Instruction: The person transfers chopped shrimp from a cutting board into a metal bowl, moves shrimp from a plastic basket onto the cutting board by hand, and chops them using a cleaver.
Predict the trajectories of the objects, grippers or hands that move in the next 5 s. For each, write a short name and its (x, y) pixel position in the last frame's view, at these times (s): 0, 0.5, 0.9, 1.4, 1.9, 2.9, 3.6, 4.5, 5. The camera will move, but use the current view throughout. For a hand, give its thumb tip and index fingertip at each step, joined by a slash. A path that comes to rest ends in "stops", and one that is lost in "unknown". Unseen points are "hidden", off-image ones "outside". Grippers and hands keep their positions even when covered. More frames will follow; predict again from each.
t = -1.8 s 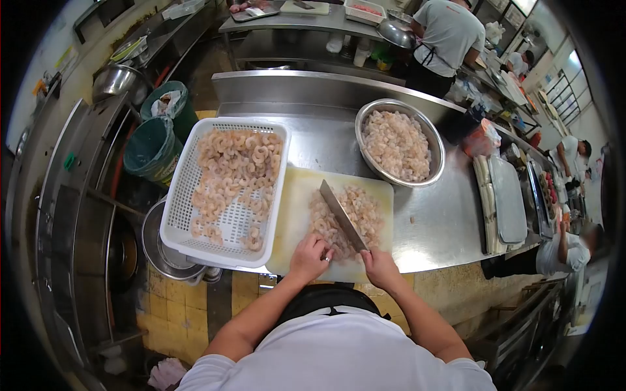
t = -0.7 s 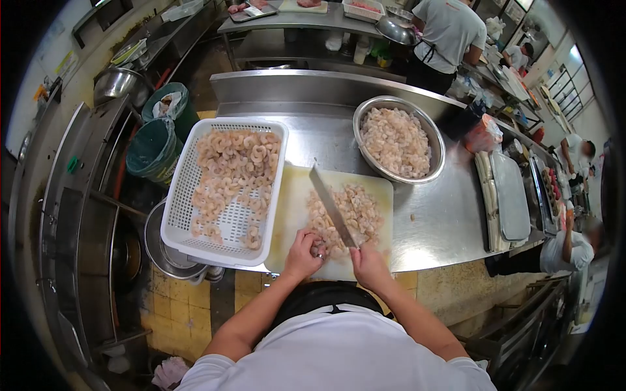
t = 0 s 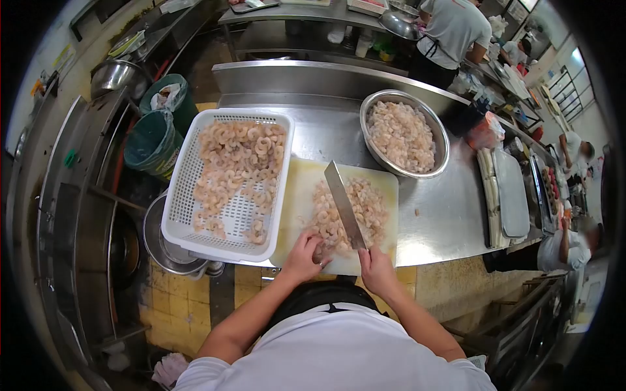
steel cleaver: (345, 207) (341, 205) (340, 205) (348, 198) (342, 202) (339, 202) (353, 190) (342, 203) (343, 189)
left hand: (329, 258)/(323, 240) (325, 253)/(327, 239) (325, 249)/(323, 239) (326, 249)/(324, 240) (327, 247)/(324, 241) (324, 239)/(319, 229) (332, 226)/(331, 216) (316, 213)/(313, 205) (323, 214)/(320, 205)
right hand: (361, 251)/(366, 260) (358, 241)/(363, 250) (358, 243)/(365, 250) (363, 243)/(369, 252) (358, 243)/(364, 251) (361, 244)/(368, 251) (370, 237)/(373, 244) (360, 239)/(366, 246) (362, 237)/(367, 245)

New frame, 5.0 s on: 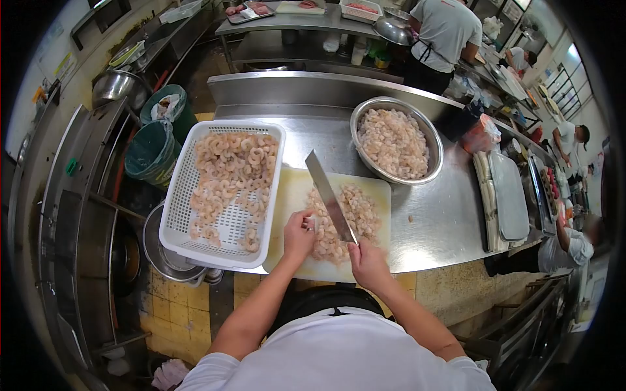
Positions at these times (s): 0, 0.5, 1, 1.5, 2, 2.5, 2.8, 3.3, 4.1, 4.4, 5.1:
steel cleaver: (331, 197) (323, 211) (335, 206) (328, 198) (315, 210) (334, 220) (336, 214) (344, 211) (327, 217) (325, 217) (328, 207)
left hand: (314, 222)/(311, 213) (303, 241)/(300, 232) (304, 244)/(300, 234) (304, 245)/(301, 235) (306, 246)/(302, 235) (319, 262)/(315, 246) (319, 253)/(314, 242) (324, 251)/(318, 245) (319, 250)/(317, 247) (317, 250)/(313, 241) (318, 241)/(315, 231)
right hand: (350, 244)/(356, 252) (341, 247)/(349, 255) (354, 240)/(359, 248) (346, 241)/(353, 249) (333, 246)/(340, 252) (343, 259)/(348, 267) (347, 251)/(352, 259) (359, 246)/(365, 254) (343, 253)/(350, 261) (339, 255)/(347, 262) (348, 258)/(353, 267)

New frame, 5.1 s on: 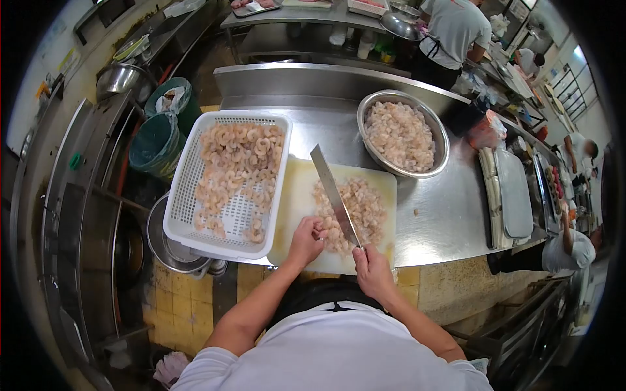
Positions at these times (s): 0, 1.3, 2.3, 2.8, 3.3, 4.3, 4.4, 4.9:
steel cleaver: (335, 197) (331, 200) (334, 209) (340, 205) (326, 211) (329, 208) (330, 204) (323, 214)
left hand: (324, 233)/(320, 222) (314, 229)/(314, 224) (325, 240)/(323, 234) (327, 250)/(323, 233) (318, 243)/(317, 233) (312, 235)/(311, 232) (312, 237)/(310, 233) (305, 237)/(303, 233)
right hand: (354, 249)/(359, 259) (346, 248)/(351, 258) (346, 248)/(353, 256) (354, 245)/(360, 256) (342, 254)/(349, 263) (343, 247)/(350, 254) (345, 245)/(351, 255) (340, 259)/(345, 269)

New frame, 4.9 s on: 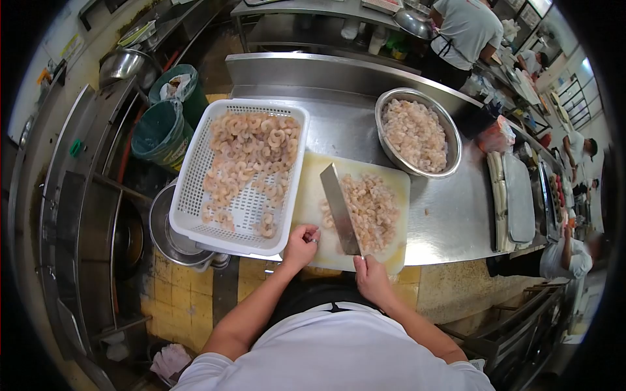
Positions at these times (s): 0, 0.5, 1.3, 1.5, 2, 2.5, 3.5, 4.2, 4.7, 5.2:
steel cleaver: (340, 211) (347, 206) (351, 205) (354, 202) (359, 194) (344, 197) (342, 198) (346, 201) (355, 201) (357, 196)
left hand: (318, 233)/(316, 229) (319, 234)/(317, 231) (317, 234)/(317, 226) (333, 242)/(335, 230) (336, 231)/(335, 212) (321, 228)/(321, 214) (317, 226)/(315, 216) stops
right hand: (356, 257)/(360, 267) (363, 248)/(367, 257) (364, 246)/(369, 254) (367, 248)/(371, 258) (374, 246)/(377, 257) (358, 245)/(362, 255) (355, 239)/(360, 248) (360, 240)/(364, 249) (367, 247)/(371, 256) (366, 236)/(370, 245)

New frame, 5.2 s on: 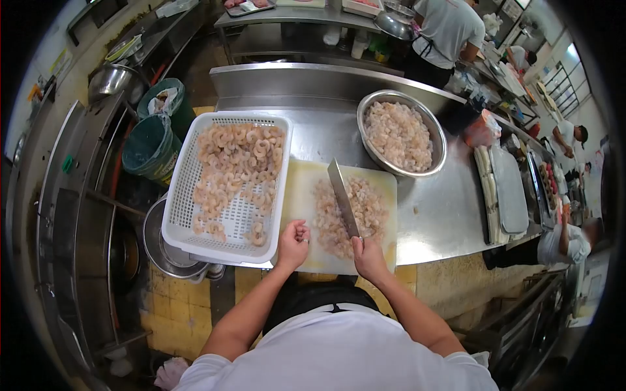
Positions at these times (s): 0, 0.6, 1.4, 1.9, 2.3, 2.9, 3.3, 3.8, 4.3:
steel cleaver: (343, 199) (355, 190) (345, 208) (327, 215) (326, 213) (358, 206) (365, 203) (373, 199) (388, 184)
right hand: (354, 239)/(359, 247) (365, 238)/(368, 249) (359, 255)/(365, 264) (342, 257)/(349, 264) (343, 254)/(350, 264) (369, 244)/(374, 249) (377, 240)/(381, 248) (389, 238)/(392, 249) (404, 223)/(409, 234)

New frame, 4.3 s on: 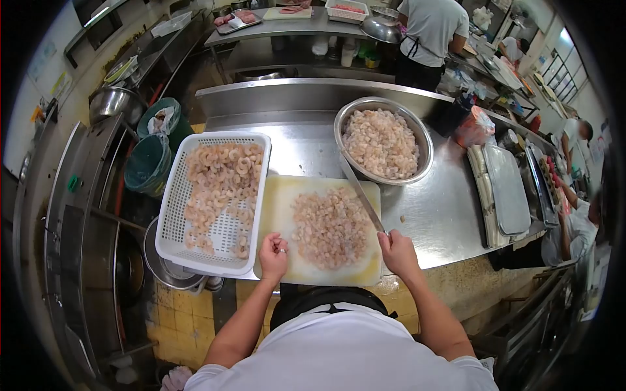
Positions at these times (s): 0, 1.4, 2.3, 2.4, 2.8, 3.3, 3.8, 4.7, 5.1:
steel cleaver: (362, 195) (348, 237) (413, 215) (425, 217) (431, 221) (425, 226) (402, 213) (337, 242) (329, 229)
batch of chopped shrimp: (331, 227) (319, 233) (337, 226) (337, 226) (337, 226) (337, 226) (337, 226) (326, 238) (323, 224)
small shrimp piece: (402, 218) (402, 218) (404, 215) (404, 214) (405, 213) (405, 210) (321, 188) (320, 189) hidden
left hand: (283, 243)/(279, 236) (286, 244)/(283, 237) (391, 233)/(391, 226) (401, 228)/(404, 222) (402, 225)/(403, 222) (408, 221)/(404, 220) (326, 194)/(326, 190) (330, 229)/(322, 204) (336, 223)/(320, 194)
right hand: (380, 234)/(388, 244) (354, 279)/(362, 287) (418, 268)/(420, 274) (428, 267)/(430, 274) (435, 271)/(437, 279) (426, 278)/(426, 284) (411, 264)/(412, 270) (338, 279)/(336, 291) (337, 264)/(336, 279)

